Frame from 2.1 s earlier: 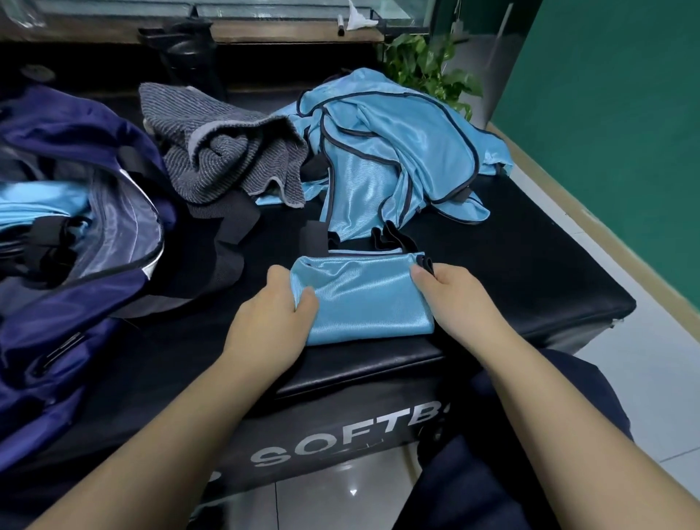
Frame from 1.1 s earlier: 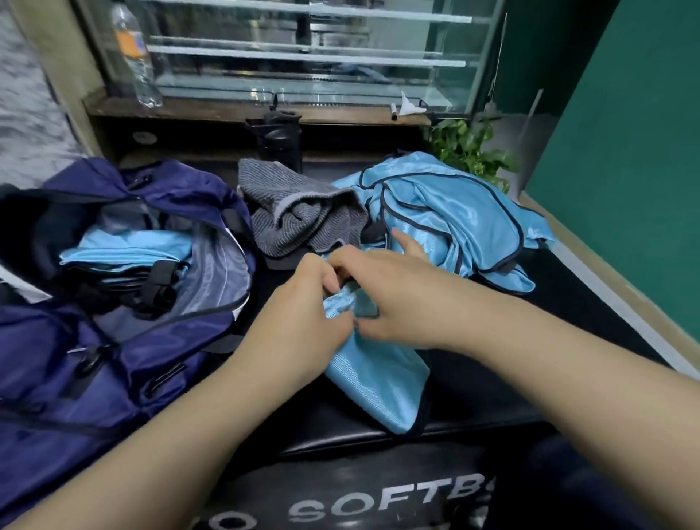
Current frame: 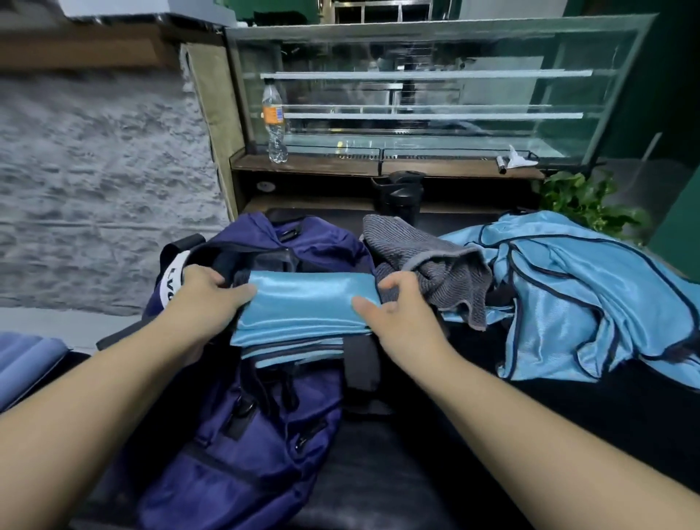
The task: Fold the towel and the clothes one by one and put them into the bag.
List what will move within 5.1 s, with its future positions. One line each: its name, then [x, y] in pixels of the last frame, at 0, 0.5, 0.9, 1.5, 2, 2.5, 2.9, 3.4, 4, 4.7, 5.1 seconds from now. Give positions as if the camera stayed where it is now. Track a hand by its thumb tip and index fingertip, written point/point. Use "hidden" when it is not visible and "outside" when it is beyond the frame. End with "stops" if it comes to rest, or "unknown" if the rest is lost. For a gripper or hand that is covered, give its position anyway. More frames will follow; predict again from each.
light blue sports vest with black trim: [306, 311] [281, 294] [276, 289] [272, 283] [265, 289] stops
light blue sports vest with black trim: [612, 279] [612, 279] [612, 279] [612, 279] [612, 279] [612, 279] [600, 280] [600, 291] [643, 362] [621, 482] [522, 418]
left hand: [260, 287]/[234, 290] [234, 276]/[235, 286] [266, 278]/[245, 272] [283, 307]/[289, 282] [392, 316]/[381, 287] [438, 382]/[430, 351] [438, 381]/[429, 351] [444, 403]/[432, 357] outside/[515, 423] [472, 450]/[501, 504] [445, 441]/[372, 350]
right hand: [353, 297]/[376, 287] [318, 293]/[303, 289] [283, 298]/[286, 283] [272, 333]/[287, 278] [422, 334]/[417, 304] [590, 318]/[652, 305] [605, 331]/[618, 347] [591, 383]/[601, 400] [619, 460]/[630, 490] outside outside

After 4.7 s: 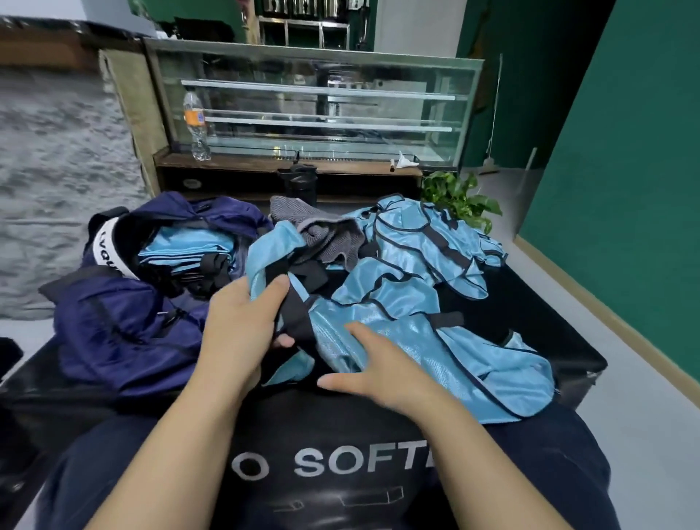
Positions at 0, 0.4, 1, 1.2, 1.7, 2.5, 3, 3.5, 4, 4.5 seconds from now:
light blue sports vest with black trim: [421, 344] [375, 323] [377, 389] [364, 386] [359, 361] [367, 402] [356, 380] [360, 365] [365, 379] [360, 372]
left hand: [282, 274]/[290, 290] [269, 271]/[238, 241] [330, 328]/[347, 325] [305, 309]/[323, 300] [245, 289]/[260, 281] [385, 322]/[384, 315] [326, 273]/[337, 241] [335, 235]/[336, 264] [347, 215]/[357, 239] [386, 283]/[388, 265]
right hand: [317, 379]/[328, 342] [421, 327]/[414, 335] [358, 328]/[362, 311] [383, 334]/[373, 324] [435, 308]/[434, 307] [385, 297]/[386, 278] [386, 276]/[390, 235] [419, 208]/[423, 219] [358, 271]/[390, 297] [395, 206]/[386, 234]

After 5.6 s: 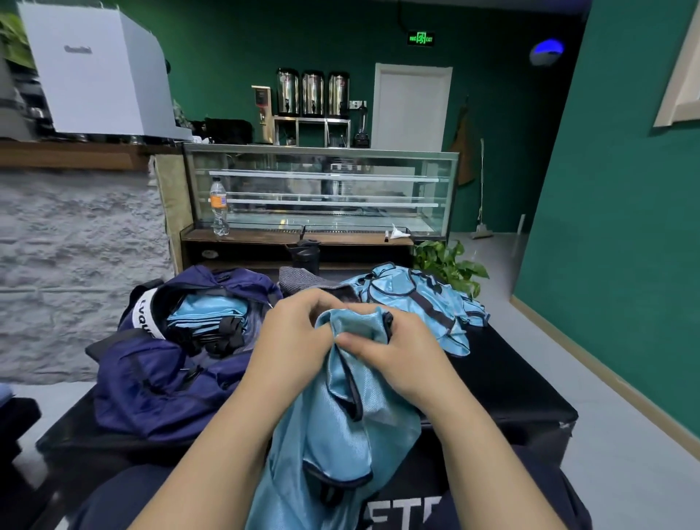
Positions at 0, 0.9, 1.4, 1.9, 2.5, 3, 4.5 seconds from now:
light blue sports vest with black trim: [339, 426] [362, 406] [329, 435] [337, 417] [314, 413] [375, 408] [336, 424]
left hand: [337, 328]/[348, 318] [298, 310]/[304, 339] [324, 285]/[334, 312] [272, 258]/[277, 277] [287, 250]/[288, 257] [359, 330]/[334, 349] [312, 300]/[324, 296]
right hand: [334, 340]/[328, 316] [416, 303]/[413, 315] [323, 355]/[332, 346] [358, 375]/[351, 357] [327, 307]/[355, 333] [384, 264]/[388, 288] [370, 303]/[365, 295]

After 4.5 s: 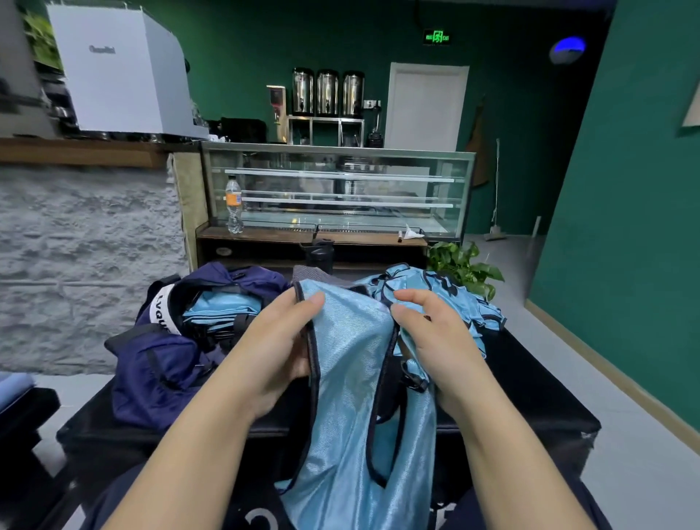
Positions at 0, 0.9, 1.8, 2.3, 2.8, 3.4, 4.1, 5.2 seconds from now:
light blue sports vest with black trim: [355, 426] [371, 458] [359, 468] [361, 474] [362, 476] [392, 466] [358, 460] [355, 454]
left hand: [332, 299]/[344, 295] [330, 338]/[344, 337] [328, 330]/[337, 334] [329, 349]/[340, 333] [340, 338]/[339, 342] [401, 394]/[401, 400] [358, 362]/[358, 370] [370, 354]/[361, 354]
right hand: [391, 304]/[386, 295] [383, 336]/[377, 321] [367, 356]/[366, 339] [372, 350]/[361, 337] [417, 330]/[416, 341] [446, 318]/[432, 316] [373, 364]/[370, 355] [372, 355]/[353, 350]

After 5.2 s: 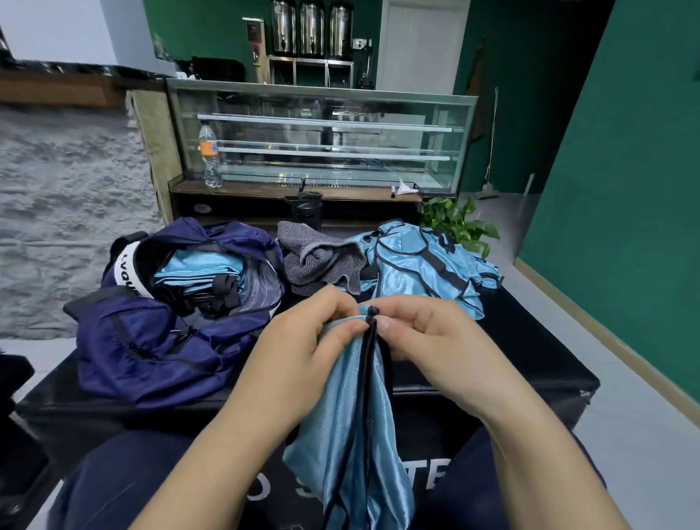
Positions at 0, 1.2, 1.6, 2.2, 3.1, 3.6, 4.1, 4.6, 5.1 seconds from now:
light blue sports vest with black trim: [352, 437] [370, 425] [337, 387] [370, 320] [417, 261] [436, 260] [405, 274] [370, 286] [390, 270]
left hand: [369, 321]/[358, 320] [331, 307]/[335, 311] [345, 208]/[352, 207] outside outside [474, 145]/[454, 167] [368, 150]/[343, 169] [326, 112]/[319, 104] [335, 126]/[326, 69]
right hand: [370, 321]/[347, 316] [398, 305]/[390, 302] [428, 223]/[416, 233] [461, 18]/[450, 9] outside outside outside outside outside

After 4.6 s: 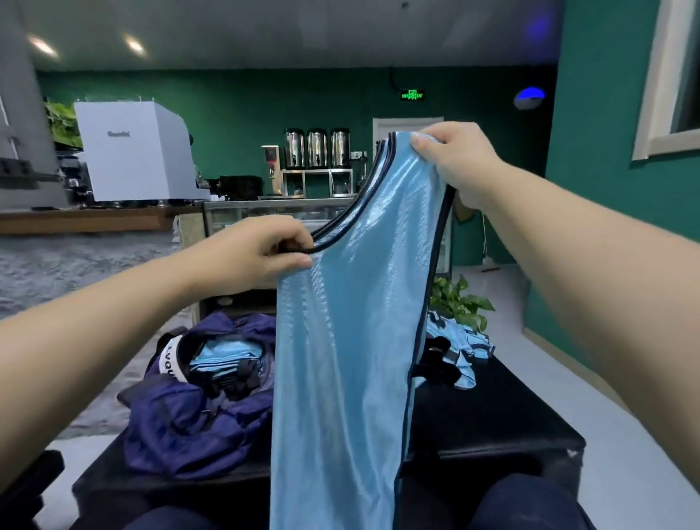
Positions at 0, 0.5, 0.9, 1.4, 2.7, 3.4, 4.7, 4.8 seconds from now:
light blue sports vest with black trim: [350, 355] [366, 344] [364, 364] [364, 370] [355, 413] [362, 425] [391, 412] [391, 420]
left hand: [316, 260]/[312, 259] [324, 260]/[317, 231] [327, 308]/[322, 304] [327, 329]/[341, 328] [325, 365]/[335, 361] [342, 367]/[344, 373] [348, 373]/[349, 368] [349, 390]/[350, 384]
right hand: [411, 133]/[409, 157] [409, 143]/[405, 161] [395, 232]/[398, 245] [385, 267]/[388, 276] [368, 369]/[377, 363] [379, 378]/[387, 381] [431, 375]/[424, 362] [437, 391]/[425, 374]

